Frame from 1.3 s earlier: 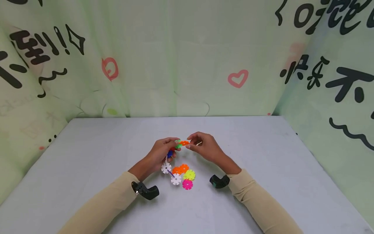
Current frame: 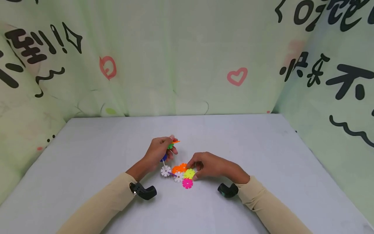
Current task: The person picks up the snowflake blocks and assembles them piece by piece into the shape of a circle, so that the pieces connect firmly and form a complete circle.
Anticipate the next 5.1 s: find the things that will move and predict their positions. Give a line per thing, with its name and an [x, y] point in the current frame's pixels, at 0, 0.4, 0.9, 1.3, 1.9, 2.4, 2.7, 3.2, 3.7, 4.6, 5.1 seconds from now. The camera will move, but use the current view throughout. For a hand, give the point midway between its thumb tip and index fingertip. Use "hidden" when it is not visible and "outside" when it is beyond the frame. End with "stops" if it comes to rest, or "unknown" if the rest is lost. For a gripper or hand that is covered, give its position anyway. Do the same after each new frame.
orange snowflake block: [176, 142] [178, 147] [178, 147] [178, 148] [179, 148] [181, 148] [181, 149] [181, 147] hidden hidden hidden
yellow snowflake block: [190, 173] [191, 172] [192, 165] [189, 156] [191, 146] [190, 149] [188, 149] [187, 147] [187, 145] [177, 138] [180, 142]
left hand: [181, 139] [182, 142] [182, 144] [183, 146] [185, 145] [186, 147] [186, 146] [187, 144] [188, 143] [179, 138] [180, 141]
right hand: [195, 172] [196, 172] [197, 163] [195, 153] [197, 144] [195, 145] [193, 146] [193, 142] [194, 141] [195, 167] [194, 170]

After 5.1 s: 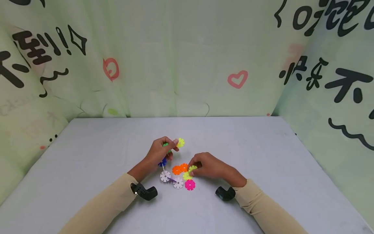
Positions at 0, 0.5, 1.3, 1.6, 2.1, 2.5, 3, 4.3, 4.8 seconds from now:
multicolored snowflake block chain: [164, 166] [163, 168] [165, 170] [165, 170] [164, 170] [164, 168] [163, 169] [162, 173] [162, 175]
orange snowflake block: hidden [170, 148] hidden hidden hidden hidden [172, 149] [164, 154] [168, 157]
yellow snowflake block: [180, 143] [174, 144] [179, 149] [180, 149] [180, 148] [178, 147] [177, 146] [168, 148] [171, 152]
yellow snowflake block: [192, 170] [192, 160] [187, 150] [187, 149] [185, 148] [183, 145] [184, 145] [174, 145] [176, 148]
orange snowflake block: [184, 168] [184, 168] [184, 168] [184, 168] [184, 168] [184, 168] [184, 168] [185, 166] [188, 155]
right hand: [194, 171] [195, 159] [194, 149] [194, 148] [192, 148] [191, 147] [190, 147] [191, 163] [192, 153]

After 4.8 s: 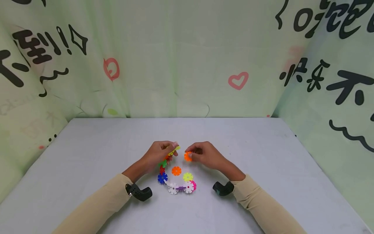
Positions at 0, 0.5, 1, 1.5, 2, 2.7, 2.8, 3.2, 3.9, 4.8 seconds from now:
orange snowflake block: [188, 157] [191, 148] [190, 147] [187, 148] [185, 148] [184, 149] [183, 148] [181, 149] [175, 149] [179, 148]
orange snowflake block: [176, 171] [176, 171] [176, 171] [176, 171] [176, 171] [176, 171] [176, 171] [176, 171] [176, 171] [188, 160]
right hand: [193, 154] [196, 145] [195, 144] [193, 146] [191, 146] [194, 151] [193, 155] [188, 161] [181, 169] [194, 158]

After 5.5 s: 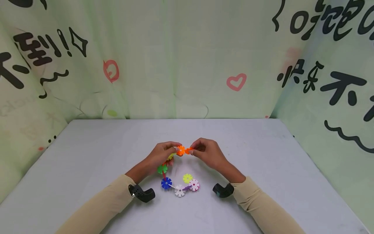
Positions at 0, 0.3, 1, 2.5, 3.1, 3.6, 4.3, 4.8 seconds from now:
yellow snowflake block: [171, 157] [171, 157] hidden [164, 162] [164, 163] [163, 165] stops
orange snowflake block: [181, 151] [181, 150] [180, 149] [175, 154] stops
orange snowflake block: [188, 151] [187, 151] [184, 151] [181, 156] [180, 153] stops
yellow snowflake block: [188, 179] [188, 179] [188, 179] [187, 177] [191, 161] [189, 153] [187, 152] [184, 151]
right hand: [196, 150] [195, 152] [193, 151] [193, 173] [195, 158] [194, 150] stops

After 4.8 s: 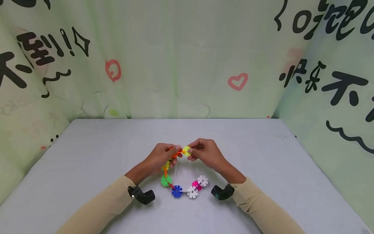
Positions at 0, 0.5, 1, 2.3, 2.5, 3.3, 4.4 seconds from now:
multicolored snowflake block chain: [167, 182] [167, 184] [169, 189] [170, 191] [171, 192] [182, 183] [180, 164]
orange snowflake block: [166, 174] [166, 175] [167, 180] [168, 184] [168, 186] [179, 178] [175, 162]
yellow snowflake block: [167, 166] [167, 168] [167, 172] [165, 176] [165, 177] [173, 172] [169, 157]
yellow snowflake block: hidden hidden hidden [168, 169] [167, 169] [174, 165] [167, 151]
orange snowflake block: [175, 155] [174, 154] [176, 158] [173, 163] [173, 163] [177, 159] [169, 145]
orange snowflake block: [180, 153] hidden hidden hidden hidden hidden [171, 138]
yellow snowflake block: [186, 151] [189, 153] [191, 158] [182, 156] [182, 156] [185, 147] [173, 132]
pink snowflake block: [196, 186] [196, 186] [196, 186] [193, 161] [190, 157] [191, 147] [180, 131]
left hand: [187, 150] [190, 152] [191, 158] [187, 152] [186, 152] [190, 143] [177, 128]
right hand: [194, 149] [200, 158] [197, 175] [199, 161] [197, 156] [197, 149] [204, 139]

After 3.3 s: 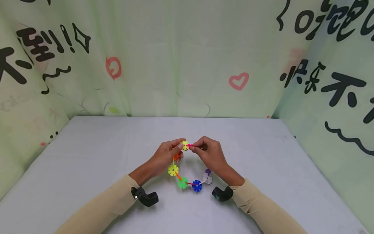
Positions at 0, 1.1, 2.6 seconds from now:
multicolored snowflake block chain: [181, 181] [180, 162] [183, 175]
orange snowflake block: [178, 177] [175, 160] [177, 176]
yellow snowflake block: [173, 170] [168, 156] [171, 171]
yellow snowflake block: [174, 163] [167, 149] hidden
orange snowflake block: [177, 157] [169, 143] hidden
yellow snowflake block: [185, 146] [173, 130] [180, 147]
pink snowflake block: [191, 146] [180, 130] [187, 148]
left hand: [190, 142] [177, 127] [185, 143]
right hand: [197, 148] [204, 138] [198, 149]

